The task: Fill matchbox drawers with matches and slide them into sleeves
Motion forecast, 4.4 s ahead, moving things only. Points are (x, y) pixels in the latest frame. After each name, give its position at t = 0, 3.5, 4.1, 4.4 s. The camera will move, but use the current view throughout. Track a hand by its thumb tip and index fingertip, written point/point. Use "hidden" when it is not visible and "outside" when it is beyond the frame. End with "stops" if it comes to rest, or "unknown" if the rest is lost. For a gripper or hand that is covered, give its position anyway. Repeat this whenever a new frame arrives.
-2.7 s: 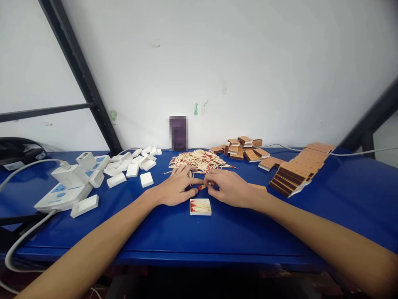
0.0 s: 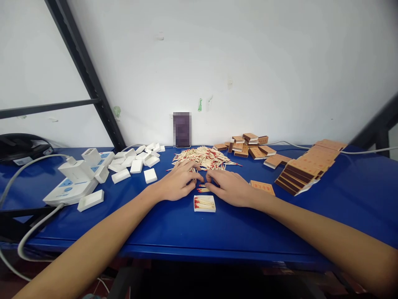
left hand: (195, 181)/(204, 184) (191, 157)/(184, 164) (205, 168)/(204, 169) (203, 170)/(198, 175)
right hand: (207, 183)/(211, 186) (217, 171)/(218, 173) (212, 168)/(213, 174) (210, 165)/(212, 168)

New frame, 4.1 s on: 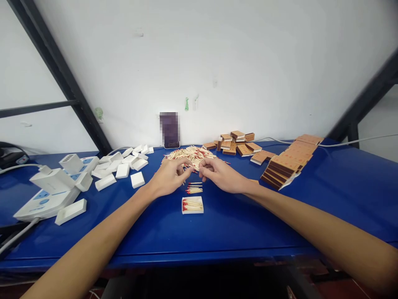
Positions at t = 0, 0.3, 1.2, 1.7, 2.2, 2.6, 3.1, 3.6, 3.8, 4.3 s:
left hand: (192, 170)/(192, 170) (191, 172)/(186, 177) (187, 175)/(187, 177) (182, 172)/(184, 179) (188, 187)/(188, 185) (191, 185)/(188, 185) (191, 184)/(188, 183) (190, 185)/(187, 185) stops
right hand: (199, 169)/(201, 175) (197, 166)/(199, 169) (197, 181)/(189, 183) (194, 190)/(189, 185) (195, 185)/(190, 187) stops

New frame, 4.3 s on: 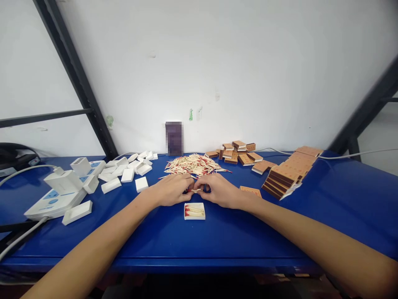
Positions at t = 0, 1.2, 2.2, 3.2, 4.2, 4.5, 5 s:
small bunch of red-tipped matches: (196, 191) (196, 190) (196, 206) hidden hidden hidden hidden
left hand: (191, 192)/(189, 192) (191, 195)/(189, 195) (193, 220)/(185, 206) (196, 205)/(182, 208) (185, 177)/(179, 182) (186, 183)/(185, 189) (191, 182)/(195, 176)
right hand: (200, 192)/(195, 193) (201, 196)/(196, 194) (203, 196)/(193, 200) (202, 194)/(197, 201) (204, 189)/(198, 190) (206, 185)/(201, 185) (207, 184)/(201, 180)

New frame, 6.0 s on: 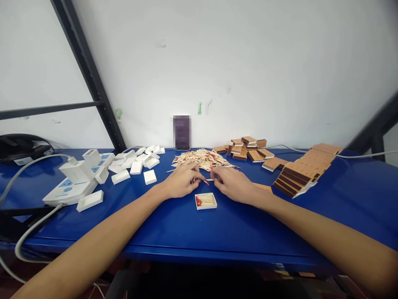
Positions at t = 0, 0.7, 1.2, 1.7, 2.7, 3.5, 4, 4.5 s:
left hand: (200, 181)/(207, 182) (198, 179)/(203, 178) (197, 180)/(203, 179) (195, 180)/(199, 179) (200, 187)/(201, 187) stops
right hand: (217, 180)/(215, 182) (216, 176)/(211, 178) (215, 178)/(211, 179) (217, 180)/(213, 181) (210, 181)/(210, 184) (209, 184)/(208, 186) (209, 187)/(210, 187) (212, 188)/(213, 189)

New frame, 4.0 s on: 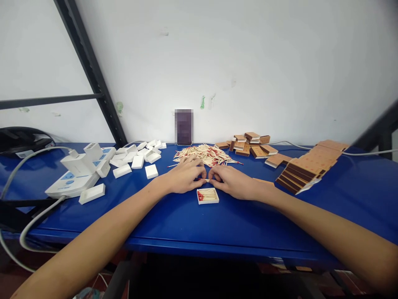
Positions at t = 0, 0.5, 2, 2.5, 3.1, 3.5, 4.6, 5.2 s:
white drawer with matches: (208, 196) (208, 196) (207, 196) (208, 187) stops
brown matchbox sleeve: (265, 183) (265, 183) (265, 183) hidden hidden hidden (229, 189) (227, 186)
left hand: (205, 181)/(203, 181) (205, 180)/(203, 181) (204, 181)/(202, 181) (201, 170)/(198, 173) (206, 178)/(204, 181) (206, 186)/(204, 183) (205, 195)/(201, 188) (205, 192)/(203, 186)
right hand: (210, 182)/(212, 182) (213, 183)/(214, 184) (213, 203)/(206, 195) (212, 194)/(209, 191) (217, 170)/(223, 175) (215, 182)/(214, 181) (228, 196)/(214, 182) (224, 193)/(214, 180)

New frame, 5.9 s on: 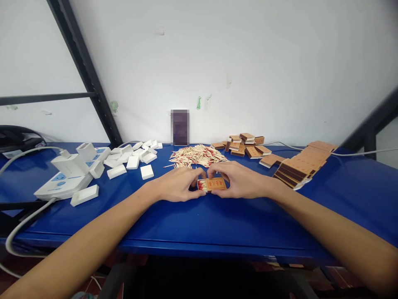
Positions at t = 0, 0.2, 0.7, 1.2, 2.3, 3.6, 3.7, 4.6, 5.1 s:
empty white drawer: (147, 172) (147, 172) (147, 172) (147, 172) (148, 171) (199, 191) stops
left hand: (206, 194)/(202, 185) (209, 199)/(206, 179) (212, 200)/(205, 181) (205, 198)/(201, 181) (153, 184)/(152, 179) (182, 150)/(176, 158) (180, 154)/(175, 160) (184, 169)/(177, 176) (179, 163)/(177, 171)
right hand: (216, 192)/(212, 183) (210, 195)/(201, 188) (207, 198)/(202, 191) (208, 193)/(206, 186) unknown

